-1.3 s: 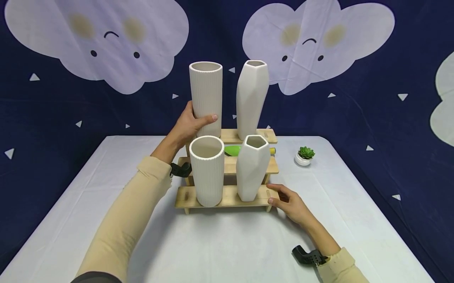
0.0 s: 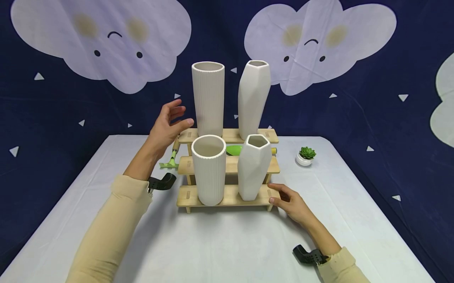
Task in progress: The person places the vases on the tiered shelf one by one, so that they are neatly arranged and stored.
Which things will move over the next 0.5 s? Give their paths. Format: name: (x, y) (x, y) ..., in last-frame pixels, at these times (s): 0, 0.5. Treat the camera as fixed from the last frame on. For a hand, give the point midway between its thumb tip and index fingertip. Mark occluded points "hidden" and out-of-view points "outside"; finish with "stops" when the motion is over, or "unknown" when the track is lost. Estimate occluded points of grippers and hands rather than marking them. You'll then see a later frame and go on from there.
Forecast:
left hand: (186, 110) (174, 126)

